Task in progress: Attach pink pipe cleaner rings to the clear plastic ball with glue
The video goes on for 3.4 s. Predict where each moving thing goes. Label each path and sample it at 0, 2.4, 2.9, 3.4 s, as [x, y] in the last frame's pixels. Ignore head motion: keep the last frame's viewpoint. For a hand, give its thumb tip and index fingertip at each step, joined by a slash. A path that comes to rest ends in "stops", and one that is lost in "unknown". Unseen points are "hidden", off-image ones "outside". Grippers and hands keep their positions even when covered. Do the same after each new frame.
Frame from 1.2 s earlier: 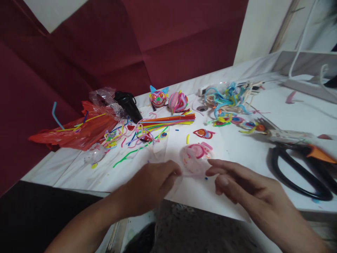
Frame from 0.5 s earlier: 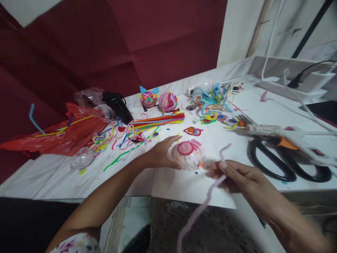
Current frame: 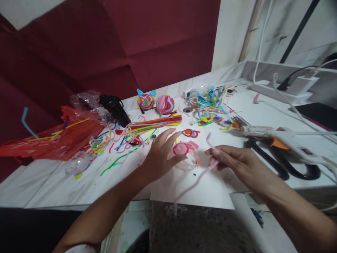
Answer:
pale pink pipe cleaner: [199, 179] [212, 194] [231, 187] [216, 137]
left hand: [190, 159]/[185, 133] [178, 176]/[188, 177] [189, 171]/[194, 153] [189, 174]/[186, 136]

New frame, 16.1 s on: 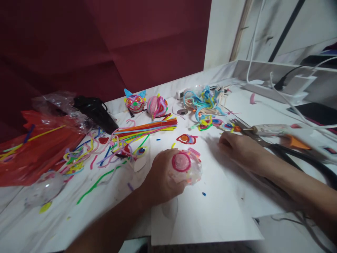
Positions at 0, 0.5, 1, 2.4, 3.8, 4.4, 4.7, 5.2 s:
pale pink pipe cleaner: [216, 162] [201, 153] [199, 156] [197, 154] [194, 159] [192, 161] [192, 161] [193, 164]
left hand: [184, 182]/[180, 154] [185, 186]/[179, 151] [183, 168]/[179, 150] [189, 166]/[189, 156] [188, 164]/[190, 157] stops
right hand: [220, 145]/[223, 149] [210, 156]/[203, 156] [207, 157]/[205, 161] [206, 156]/[204, 160] [209, 166]/[203, 177] [205, 172]/[197, 178] [203, 179]/[195, 180] [210, 183]/[195, 179]

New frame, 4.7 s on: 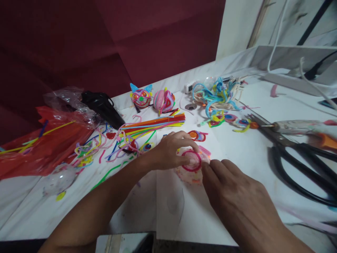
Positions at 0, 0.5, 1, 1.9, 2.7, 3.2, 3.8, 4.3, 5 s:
clear plastic ball with pink rings: [193, 166] [193, 166] [193, 166] [196, 164] [200, 166] [200, 165] [198, 166] [199, 166] [203, 168]
pale pink pipe cleaner: [202, 160] [202, 162] [202, 165] [206, 163] [212, 168] [210, 170] [208, 171] [211, 163] [215, 165]
white paper sheet: [195, 197] [195, 197] [195, 197] [204, 201] [209, 201] [209, 201] [209, 201] [215, 200] [218, 202]
left hand: [196, 163]/[199, 155] [195, 162]/[198, 154] [193, 160]/[198, 155] [201, 184]/[202, 151] [207, 182]/[206, 156] [207, 182]/[206, 156] [202, 190]/[202, 145] [208, 186]/[195, 143] [201, 170]/[207, 155]
right hand: [214, 179]/[205, 180] [222, 183]/[205, 178] [209, 177]/[202, 182] [214, 174]/[208, 177] [220, 180]/[214, 185] [217, 181]/[207, 175] [218, 186]/[208, 173] [224, 176]/[211, 174] [226, 177]/[214, 174]

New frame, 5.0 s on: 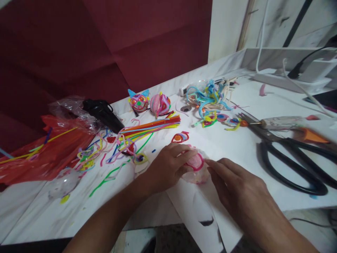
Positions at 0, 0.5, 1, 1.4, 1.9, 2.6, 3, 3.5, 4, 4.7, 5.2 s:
pale pink pipe cleaner: [205, 162] [204, 165] [206, 164] [205, 164] [203, 157] [203, 160] [205, 161] [207, 168] [201, 156] [201, 156] hidden
left hand: [193, 167]/[198, 154] [197, 167]/[199, 155] [196, 168]/[196, 146] [197, 183]/[191, 141] [201, 179]/[192, 149] [194, 170]/[200, 157] [194, 169]/[200, 157] [190, 172]/[194, 149] [197, 183]/[186, 150] [192, 166]/[196, 157] [190, 161]/[195, 156]
right hand: [215, 172]/[204, 171] [213, 176]/[203, 173] [214, 179]/[205, 169] [212, 180]/[203, 170] [213, 166]/[202, 167] [210, 169]/[204, 174] [213, 172]/[203, 164] [213, 176]/[203, 166] [213, 166]/[197, 157] [213, 167]/[199, 159] [221, 166]/[205, 155]

